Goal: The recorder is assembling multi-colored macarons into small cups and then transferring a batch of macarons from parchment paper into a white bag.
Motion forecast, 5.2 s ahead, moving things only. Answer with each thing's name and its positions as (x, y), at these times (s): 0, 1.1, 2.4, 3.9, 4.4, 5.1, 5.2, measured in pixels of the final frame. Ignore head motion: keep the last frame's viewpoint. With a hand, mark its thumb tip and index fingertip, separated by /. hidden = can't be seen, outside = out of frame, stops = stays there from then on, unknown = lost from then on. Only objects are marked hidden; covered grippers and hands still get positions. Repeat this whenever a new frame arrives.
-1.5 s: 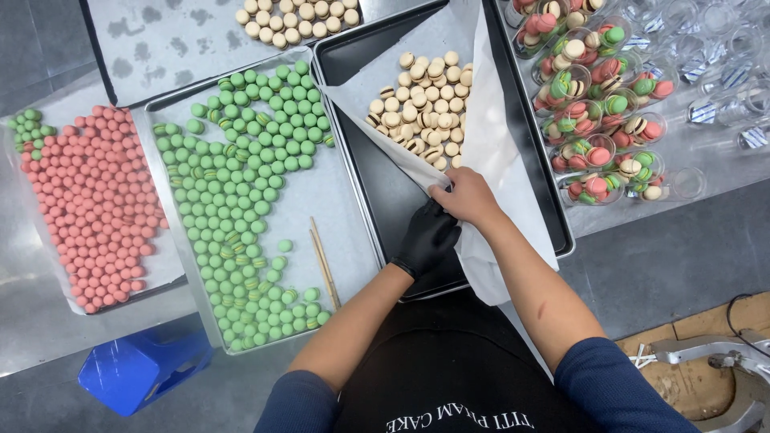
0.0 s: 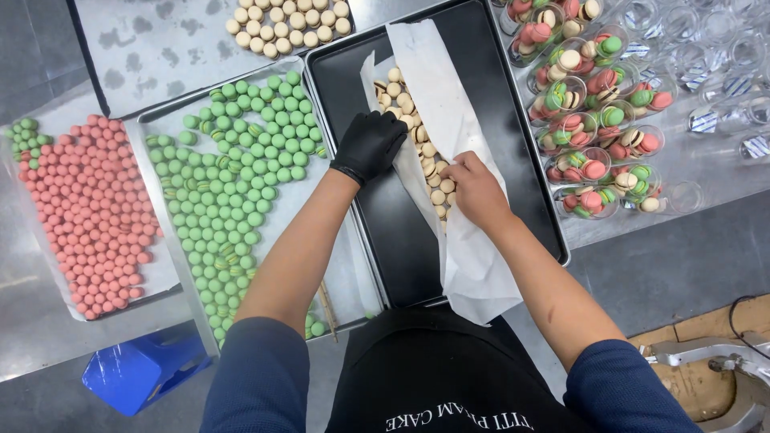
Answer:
white parchment paper sheet: (448, 162) (435, 168) (425, 179) (384, 227) (389, 222) (352, 251) (342, 253)
batch of beige macarons: (419, 138) hidden hidden (357, 221) (359, 219) (322, 252) (311, 253)
left hand: (401, 138)/(399, 135) (375, 121)/(401, 103) (390, 119)/(379, 135) (320, 169)/(293, 130) (339, 157)/(330, 159) (280, 189)/(282, 196) (265, 200)/(268, 209)
right hand: (458, 181)/(444, 175) (429, 194)/(434, 190) (422, 206)/(425, 202) (393, 250)/(380, 244) (391, 251)/(380, 244) (369, 271)/(356, 268) (347, 267)/(334, 264)

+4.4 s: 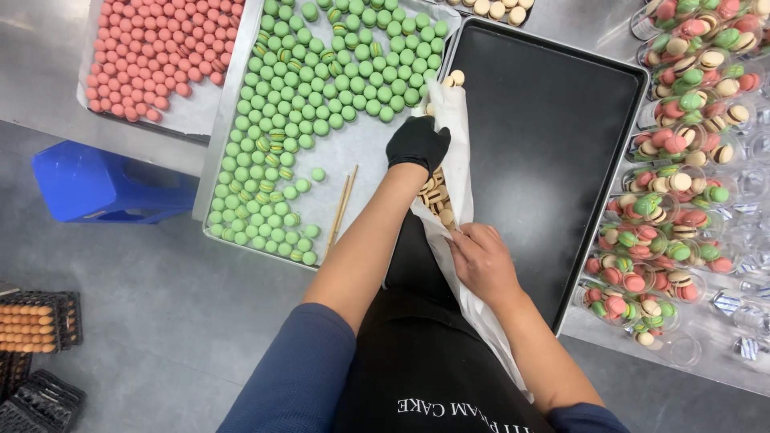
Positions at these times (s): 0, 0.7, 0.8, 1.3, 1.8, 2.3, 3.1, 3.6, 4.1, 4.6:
white parchment paper sheet: (457, 216) (421, 221) (408, 216) (406, 215) (405, 221) (418, 229) (369, 272) (366, 298) (362, 309) (344, 261)
batch of beige macarons: (437, 196) (399, 204) (383, 197) (381, 177) (322, 154) (267, 131) (284, 104) (245, 123) (255, 135) (255, 135)
pair of wooden chopsticks: (342, 209) (342, 209) (342, 209) (342, 209) (342, 209) (301, 204) (306, 174) (309, 211) (280, 205) (240, 197)
left hand: (447, 129)/(433, 124) (390, 120)/(381, 127) (362, 118)/(354, 128) (334, 170)/(317, 151) (347, 216)/(345, 199) (345, 216)/(342, 215) (347, 143)/(358, 148) (348, 183)/(362, 181) (348, 196)/(378, 193) (324, 189)/(357, 189)
right hand: (451, 243)/(450, 232) (430, 249)/(424, 239) (415, 233)/(408, 224) (417, 208)/(415, 199) (405, 202)/(411, 193) (412, 197)/(418, 189) (345, 162)/(361, 160) (325, 187)/(340, 187) (324, 218)/(334, 223) (336, 167)/(336, 176)

